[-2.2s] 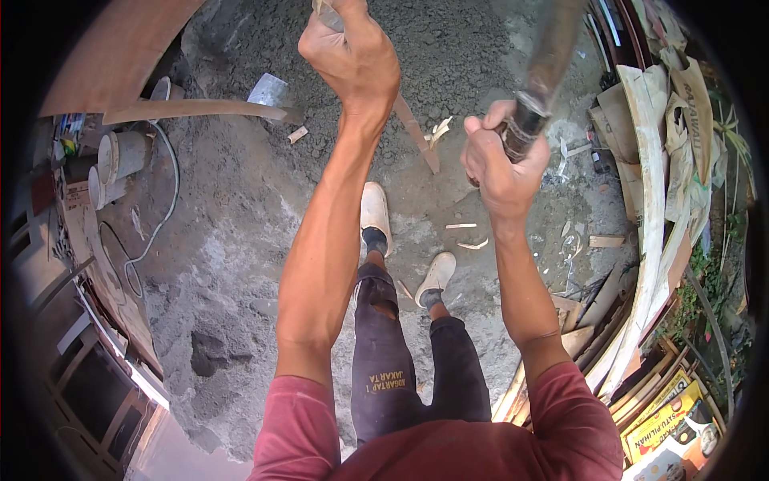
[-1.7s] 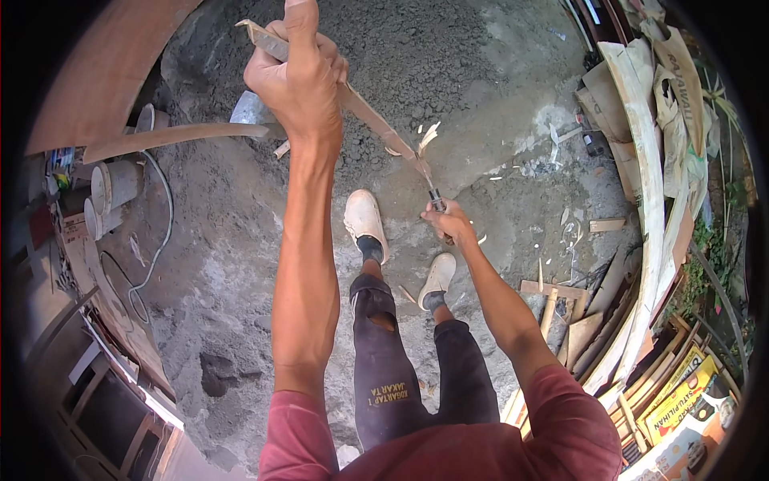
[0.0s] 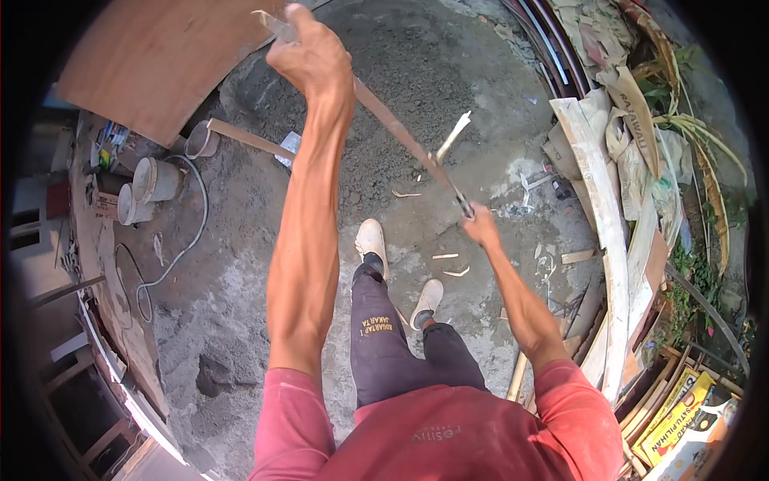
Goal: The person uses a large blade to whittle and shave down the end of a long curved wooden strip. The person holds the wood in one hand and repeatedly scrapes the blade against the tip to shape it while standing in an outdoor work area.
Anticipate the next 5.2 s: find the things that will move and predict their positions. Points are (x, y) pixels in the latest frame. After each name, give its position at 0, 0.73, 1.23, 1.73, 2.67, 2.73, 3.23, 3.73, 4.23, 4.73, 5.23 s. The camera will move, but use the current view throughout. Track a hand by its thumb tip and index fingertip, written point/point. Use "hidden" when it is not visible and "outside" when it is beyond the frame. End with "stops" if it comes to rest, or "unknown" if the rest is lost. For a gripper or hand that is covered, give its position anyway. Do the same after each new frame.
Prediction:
long wooden strip: (373, 103) (450, 116) (477, 129) (518, 125) (527, 108) (520, 160) (511, 150) (568, 147) (521, 128) (511, 148) (455, 115)
machete: (457, 192) hidden (497, 211) (514, 240) (544, 230) (502, 243) (526, 239) (535, 245) (542, 235) (561, 241) (553, 290)
left hand: (295, 24)/(314, 58) outside outside unknown
right hand: (471, 217)/(473, 211) (725, 166)/(726, 187) (486, 252)/(496, 249) (514, 266)/(516, 258) (546, 252)/(553, 257) (498, 273)/(504, 271) (511, 261)/(521, 264) (534, 273)/(534, 271) (528, 260)/(537, 263) (541, 264)/(544, 256) (534, 298)/(534, 300)

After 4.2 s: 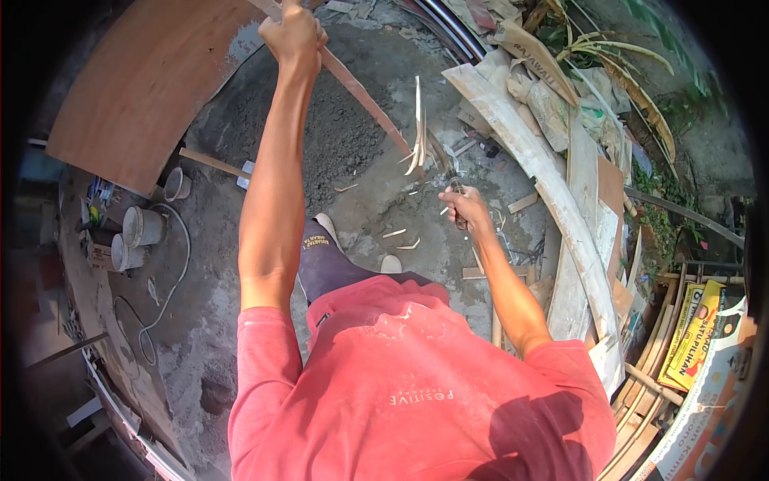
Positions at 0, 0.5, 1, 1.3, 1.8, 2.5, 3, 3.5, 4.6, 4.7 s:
long wooden strip: (345, 78) (351, 93) (273, 80) (277, 58) (320, 51) (375, 69) (385, 76) (342, 104) (301, 198) (302, 197)
machete: (447, 168) (465, 168) (491, 226) (509, 241) (504, 265) (479, 216) (455, 172) (428, 168) (280, 203) (284, 203)
left hand: outside/(292, 16) (228, 8)/(264, 35) (124, 45)/(195, 41) (106, 38)/(192, 17) (175, 18)/(246, 9) outside outside (310, 35)/(304, 27) (272, 205)/(270, 202) (274, 207)/(271, 203)
right hand: (441, 192)/(451, 193) (449, 189)/(458, 187) (473, 236)/(477, 241) (495, 244)/(494, 250) (488, 271)/(486, 279) (460, 228)/(468, 235) (417, 205)/(447, 196) (399, 198)/(424, 190) (312, 218)/(321, 231) (313, 219)/(323, 230)

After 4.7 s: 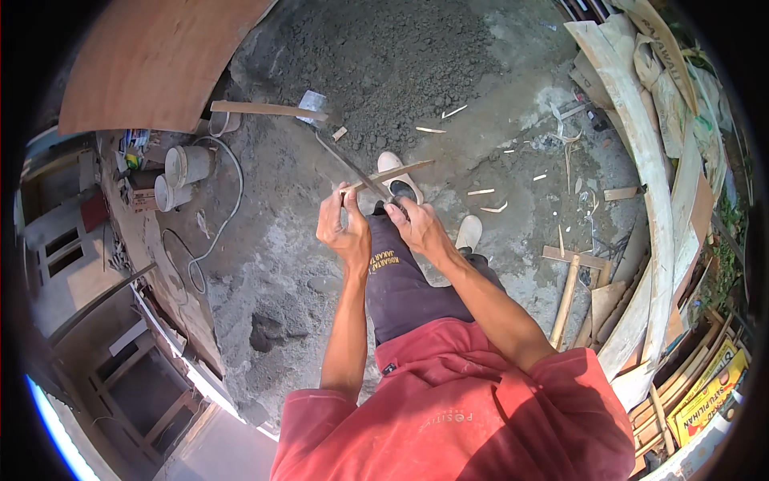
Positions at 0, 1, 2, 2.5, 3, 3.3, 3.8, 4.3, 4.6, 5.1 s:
long wooden strip: (384, 174) (364, 187) (355, 196) (364, 193) (347, 192) (331, 150) (302, 104) (383, 101) (379, 131) (380, 152)
machete: (358, 172) (409, 174) (347, 224) (441, 185) (453, 200) (470, 208) (498, 189) (527, 158) (528, 183) (470, 190)
left hand: (346, 187)/(341, 181) (315, 214)/(317, 212) (282, 242)/(279, 229) (282, 240)/(278, 227) (263, 231)/(262, 220) (335, 146)/(340, 141) (271, 103)/(305, 90) (278, 74)/(340, 79) (303, 105)/(346, 118) (339, 138)/(345, 130)
right hand: (396, 200)/(406, 208) (417, 193)/(428, 206) (393, 214)/(405, 218) (440, 190)/(449, 206) (458, 202)/(463, 217) (472, 221)/(477, 239) (497, 217)/(504, 232) (512, 204)/(521, 214) (513, 213)/(520, 227) (465, 218)/(477, 225)

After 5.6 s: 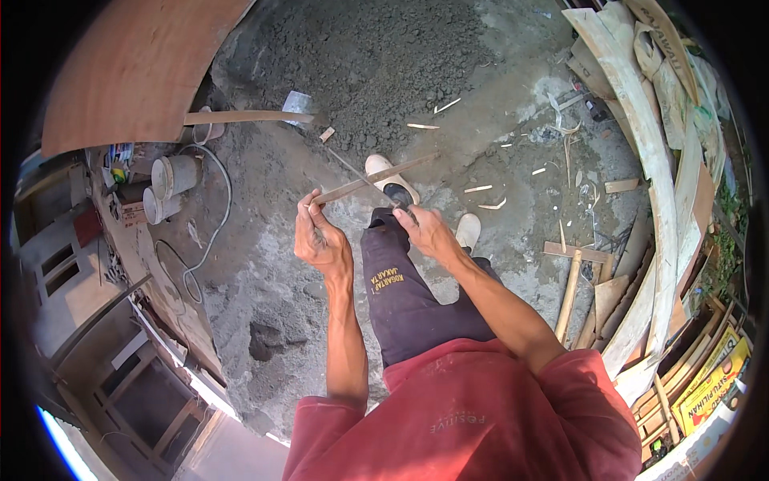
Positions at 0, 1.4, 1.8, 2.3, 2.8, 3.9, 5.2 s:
long wooden strip: (370, 179) (377, 139) (400, 141) (399, 144) (402, 145) (396, 156) (392, 155)
machete: (364, 178) (383, 113) (395, 79) (439, 72) (450, 73) (363, 146) (383, 150)
left hand: (311, 201)/(314, 194) (345, 135)/(336, 125) (369, 141)/(359, 132) (368, 144)/(359, 136) (364, 146)/(353, 138) (361, 165)/(351, 157) (352, 159)/(342, 152)
right hand: (394, 212)/(406, 218) (431, 163)/(428, 188) (442, 160)/(431, 189) (435, 164)/(429, 190) (432, 159)/(428, 185) (415, 175)/(425, 205) (423, 178)/(434, 214)

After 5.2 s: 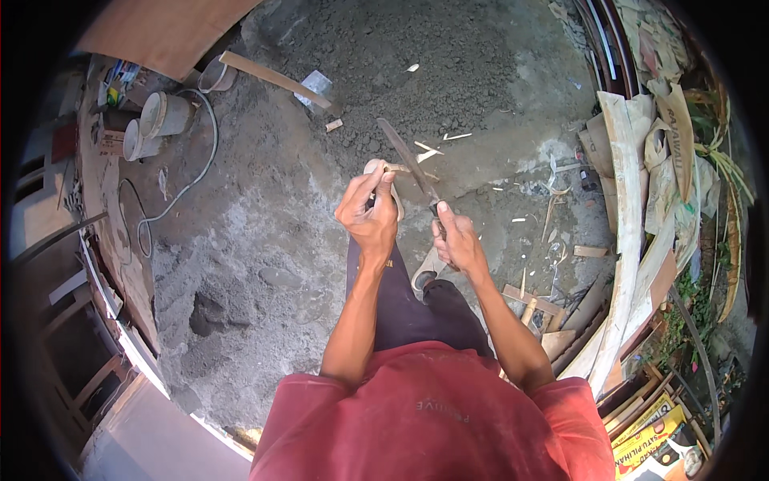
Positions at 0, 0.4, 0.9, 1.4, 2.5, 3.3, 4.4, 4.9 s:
long wooden strip: (402, 170) (400, 175) (403, 180) (496, 228) (527, 276) (527, 276) (533, 138) (518, 132)
machete: (412, 166) (395, 166) (400, 171) (514, 228) (583, 335) (582, 259) (575, 148) (623, 172)
left hand: (389, 165)/(381, 155) (379, 182)/(372, 171) (382, 182)/(378, 173) (500, 239)/(502, 223) (438, 145)/(426, 142) (578, 203)/(582, 190) (594, 147)/(599, 139) (577, 121)/(581, 115)
right hand: (442, 204)/(439, 240) (433, 201)/(432, 236) (423, 214)/(421, 226) (508, 261)/(490, 274) (563, 347)/(544, 341) (565, 278)/(540, 274) (568, 183)/(537, 191) (591, 185)/(560, 181)

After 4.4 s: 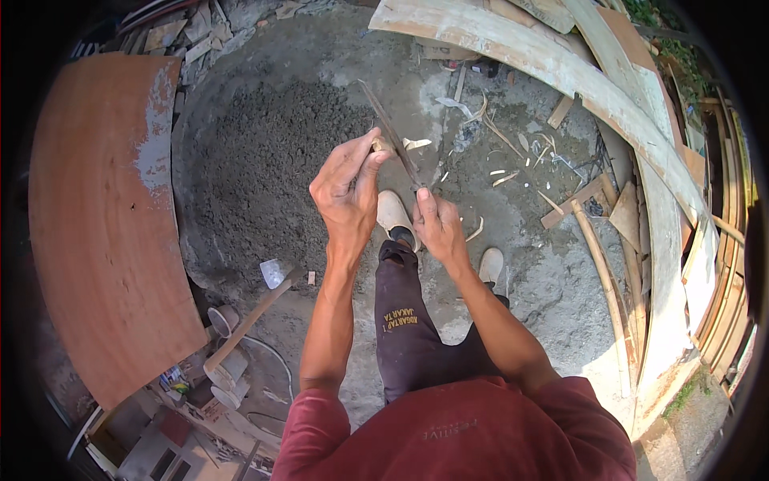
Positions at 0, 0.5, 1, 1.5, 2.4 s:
long wooden strip: (387, 147) (374, 158) (380, 159) (377, 158) (370, 160)
machete: (394, 142) (442, 95) (434, 93) (415, 103) (375, 153)
left hand: (382, 147)/(375, 129) (347, 149)/(341, 138) (363, 156)/(356, 143) (355, 158)/(350, 145) (344, 156)/(339, 145)
right hand: (425, 185)/(423, 216) (425, 185)/(412, 206) (449, 193)/(422, 217) (447, 199)/(423, 225) (404, 188)/(404, 208)

